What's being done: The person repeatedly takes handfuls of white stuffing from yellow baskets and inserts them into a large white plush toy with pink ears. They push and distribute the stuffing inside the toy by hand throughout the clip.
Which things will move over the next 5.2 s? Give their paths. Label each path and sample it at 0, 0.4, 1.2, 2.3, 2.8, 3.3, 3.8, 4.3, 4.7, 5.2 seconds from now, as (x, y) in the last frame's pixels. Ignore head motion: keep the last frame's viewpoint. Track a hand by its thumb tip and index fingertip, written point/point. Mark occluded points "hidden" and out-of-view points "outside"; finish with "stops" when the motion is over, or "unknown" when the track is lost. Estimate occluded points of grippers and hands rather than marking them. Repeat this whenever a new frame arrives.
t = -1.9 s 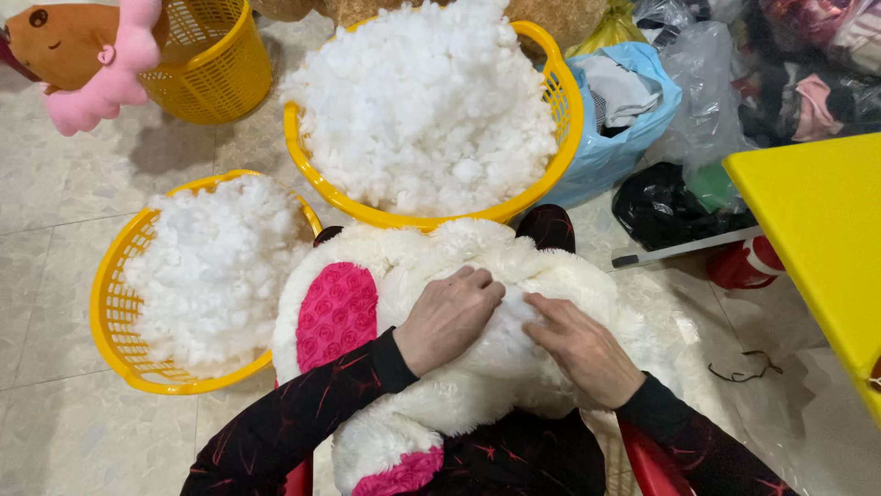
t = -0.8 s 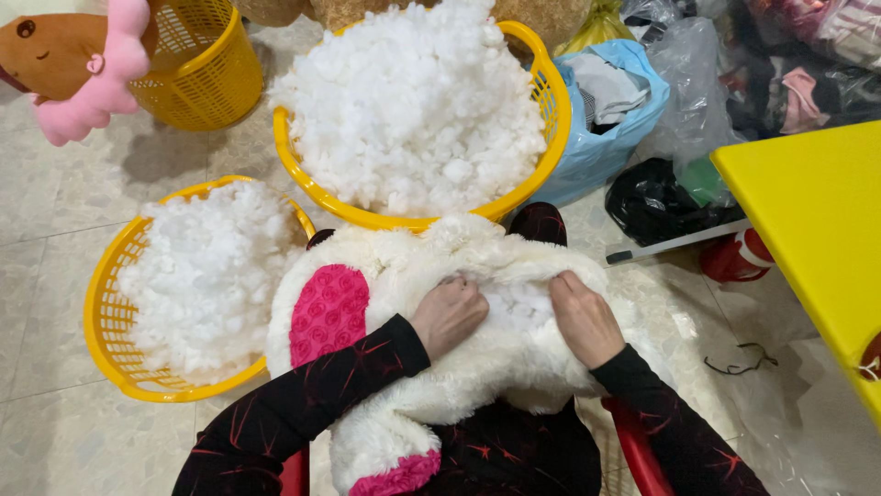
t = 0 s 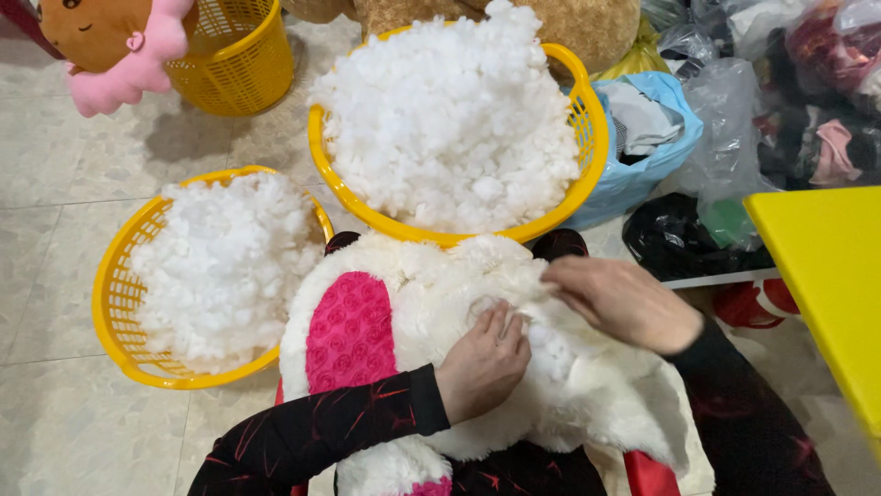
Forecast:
white plush toy with pink ears: (468, 351) (448, 347) (462, 360) (468, 357) (470, 361) (469, 354) stops
handful of white stuffing: hidden (423, 207) (520, 234) (546, 344) (508, 360) hidden hidden hidden hidden hidden
handful of white stuffing: hidden hidden hidden hidden hidden hidden hidden (410, 131) (470, 160) (539, 302)
left hand: (516, 364)/(513, 336) (515, 374)/(499, 361) (504, 267)/(494, 224) (506, 325)/(516, 313) (484, 413)/(465, 410) (490, 421)/(505, 365) (476, 273)/(485, 254) (413, 158)/(416, 154) (459, 172)/(467, 141) (516, 292)/(524, 278)
right hand: (560, 298)/(546, 278) (422, 226)/(421, 196) (537, 240)/(531, 231) (566, 376)/(559, 346) (519, 406)/(509, 375) (522, 424)/(524, 355) (539, 293)/(538, 259) (470, 195)/(471, 185) (476, 177)/(500, 108) (571, 298)/(567, 291)

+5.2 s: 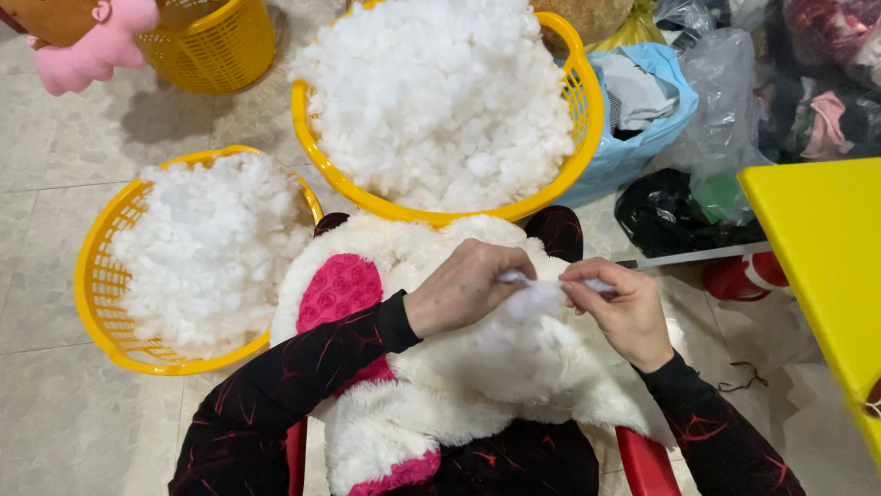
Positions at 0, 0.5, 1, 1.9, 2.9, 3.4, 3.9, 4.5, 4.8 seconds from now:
handful of white stuffing: (540, 293) (526, 370) (522, 356) hidden hidden hidden hidden hidden hidden
handful of white stuffing: hidden hidden hidden (449, 186) (477, 145) (553, 252) (552, 321) (514, 347) (516, 346)
left hand: (517, 283)/(525, 270) (506, 402)/(530, 332) (497, 417)/(478, 382) (434, 199)/(428, 181) (424, 140)/(427, 127) (493, 250)/(495, 213) (539, 360)/(539, 282) (465, 330)/(473, 324) (478, 378)/(479, 310)
right hand: (573, 289)/(568, 282) (525, 412)/(526, 337) (540, 395)/(551, 354) (468, 184)/(469, 179) (522, 142)/(524, 132) (597, 260)/(578, 225) (558, 341)/(570, 288) (564, 341)/(553, 328) (561, 338)/(550, 319)

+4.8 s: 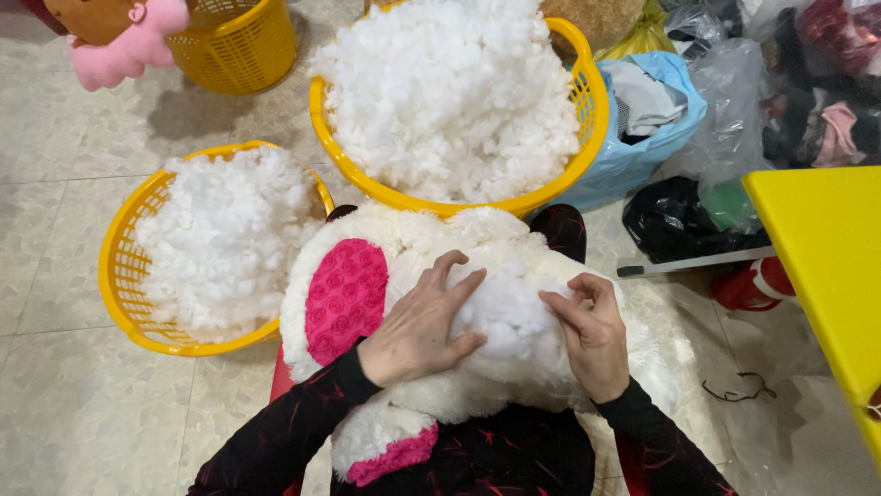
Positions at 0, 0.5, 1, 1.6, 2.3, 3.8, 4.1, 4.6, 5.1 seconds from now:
handful of white stuffing: (509, 314) (503, 308) (507, 311) (524, 325) (513, 319) (505, 322) (506, 326) (523, 320) (515, 327)
left hand: (472, 342)/(474, 277) (484, 314)/(498, 273) (447, 310)/(447, 308) (513, 327)/(528, 308) (460, 335)/(469, 330) (481, 339)/(492, 290) (460, 322)/(458, 324) (469, 363)/(494, 303) (503, 365)/(458, 351)
right hand: (553, 310)/(543, 291) (489, 338)/(522, 268) (559, 325)/(542, 307) (535, 332)/(524, 315) (527, 345)/(539, 289) (529, 346)/(517, 320) (551, 328)/(539, 312) (550, 355)/(552, 302) (557, 336)/(565, 345)

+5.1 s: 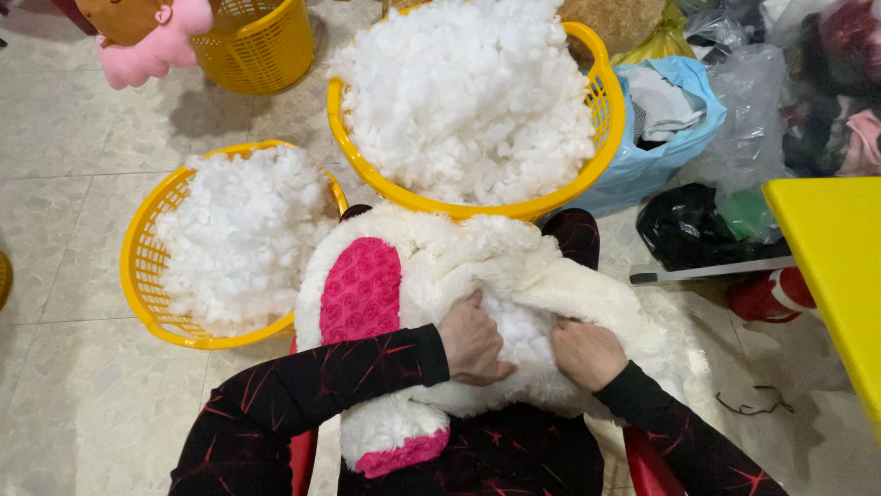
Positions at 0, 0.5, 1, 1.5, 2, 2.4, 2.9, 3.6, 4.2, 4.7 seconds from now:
handful of white stuffing: hidden hidden hidden hidden hidden hidden hidden (541, 136) (528, 267) (544, 296)
left hand: (510, 371)/(465, 355) (494, 369)/(500, 345) (461, 273)/(463, 268) (462, 269)/(462, 266) (462, 276)/(468, 265) (483, 290)/(489, 275) (476, 305)/(496, 249) (486, 185)/(472, 143) (545, 274)/(523, 222) (508, 285)/(526, 277)
right hand: (565, 344)/(573, 354) (562, 363)/(544, 327) (516, 340)/(505, 319) (576, 311)/(584, 317) (537, 320)/(531, 302) (559, 319)/(542, 284) (541, 165)/(546, 153) (546, 150)/(535, 128) (535, 306)/(541, 251) (575, 312)/(571, 296)

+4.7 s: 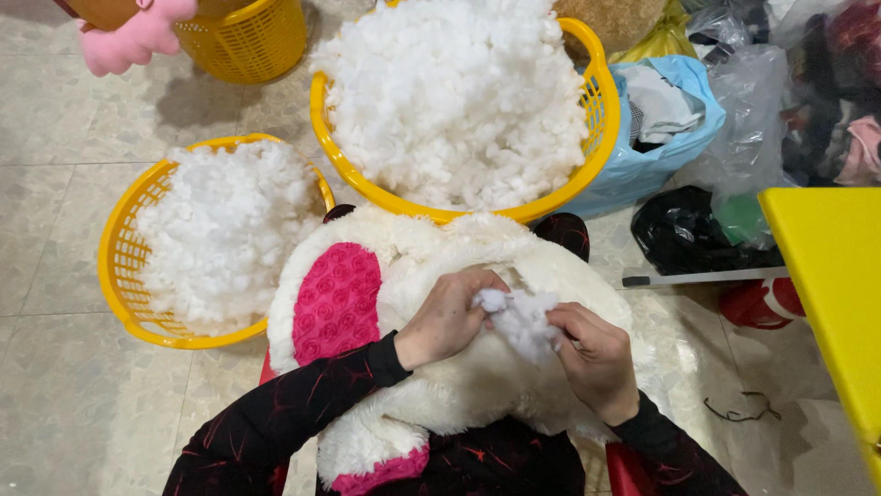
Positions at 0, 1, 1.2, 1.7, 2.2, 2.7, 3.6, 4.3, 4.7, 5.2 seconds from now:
handful of white stuffing: (523, 317) (522, 311) (516, 305) (507, 306) (510, 297) (516, 307) hidden hidden hidden hidden
handful of white stuffing: hidden hidden hidden hidden hidden hidden hidden hidden (405, 144) (491, 174)
left hand: (486, 305)/(504, 297) (480, 311)/(503, 300) (463, 301)/(482, 289) (459, 326)/(484, 248) (493, 297)/(493, 294) (472, 281)/(472, 280) (469, 393)/(463, 382) (442, 217)/(439, 193) (402, 157)/(406, 157) (476, 169)/(487, 151)
right hand: (555, 335)/(550, 319) (546, 337)/(568, 312) (560, 334)/(577, 317) (556, 346)/(547, 324) (514, 314)/(521, 309) (555, 323)/(554, 322) (496, 372)/(470, 364) (547, 314)/(532, 299) (507, 225)/(500, 210) (504, 189)/(525, 134)

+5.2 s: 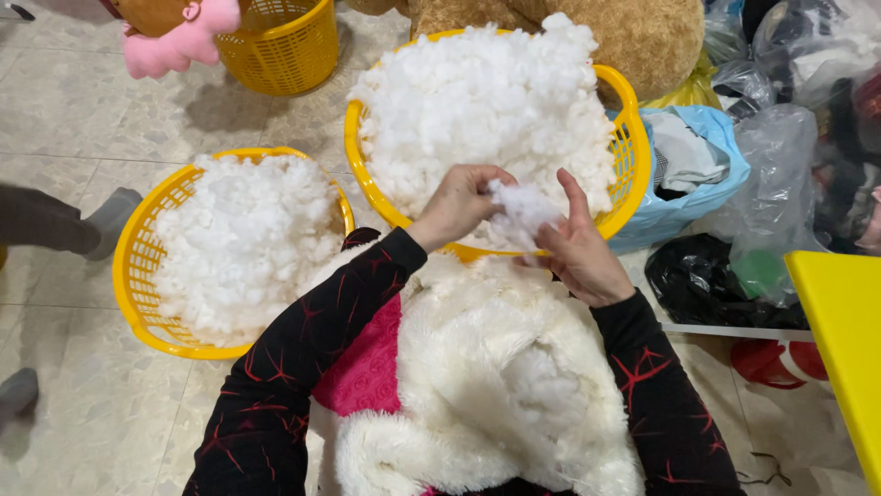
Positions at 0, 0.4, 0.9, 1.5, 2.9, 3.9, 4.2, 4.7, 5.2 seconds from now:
handful of white stuffing: (523, 214) (559, 339) (550, 363) (541, 361) (557, 383) hidden hidden hidden hidden
handful of white stuffing: hidden hidden hidden hidden hidden (509, 199) (532, 185) (485, 196) (519, 169)
left hand: (507, 207)/(521, 190) (533, 345)/(540, 308) (501, 347)/(498, 345) (526, 352)/(534, 341) (520, 392)/(526, 370) (482, 199)/(492, 191) (502, 219)/(519, 162) (461, 200)/(478, 147) (517, 230)/(493, 127)
right hand: (536, 232)/(560, 175) (580, 353)/(564, 322) (581, 381)/(579, 369) (558, 355)/(552, 332) (574, 421)/(581, 354) (538, 212)/(538, 211) (578, 237)/(576, 210) (476, 227)/(479, 190) (544, 159)/(549, 159)

